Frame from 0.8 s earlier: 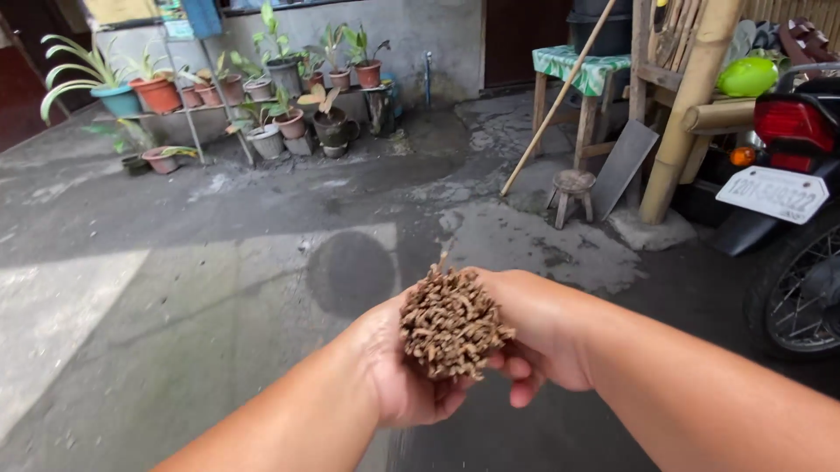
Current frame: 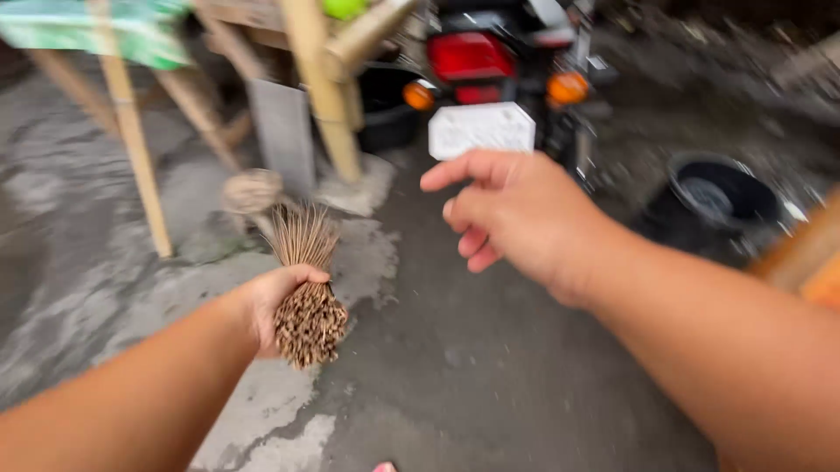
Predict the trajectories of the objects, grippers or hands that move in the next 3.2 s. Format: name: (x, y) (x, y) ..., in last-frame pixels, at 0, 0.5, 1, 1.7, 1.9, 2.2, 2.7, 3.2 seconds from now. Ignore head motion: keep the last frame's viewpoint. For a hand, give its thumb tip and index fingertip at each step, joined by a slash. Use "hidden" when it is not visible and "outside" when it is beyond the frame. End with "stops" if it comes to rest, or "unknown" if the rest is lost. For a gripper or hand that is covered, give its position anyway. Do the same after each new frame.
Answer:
brown stick broom: (307, 282) (480, 355) (530, 371) (473, 362) (425, 285) (252, 141) (191, 110) (218, 48)
left hand: (325, 283)/(339, 304) (447, 323)/(449, 369) (548, 381)/(541, 402) (479, 340)/(491, 369) (428, 260)/(449, 272) (262, 102)/(282, 132) (225, 104)/(209, 64) (223, 3)/outside
right hand: (450, 220)/(425, 199) (608, 219)/(590, 199) (729, 319)/(710, 299) (606, 195)/(584, 181) (512, 174)/(493, 142) (219, 154)/(240, 92) (142, 32)/(163, 19) outside

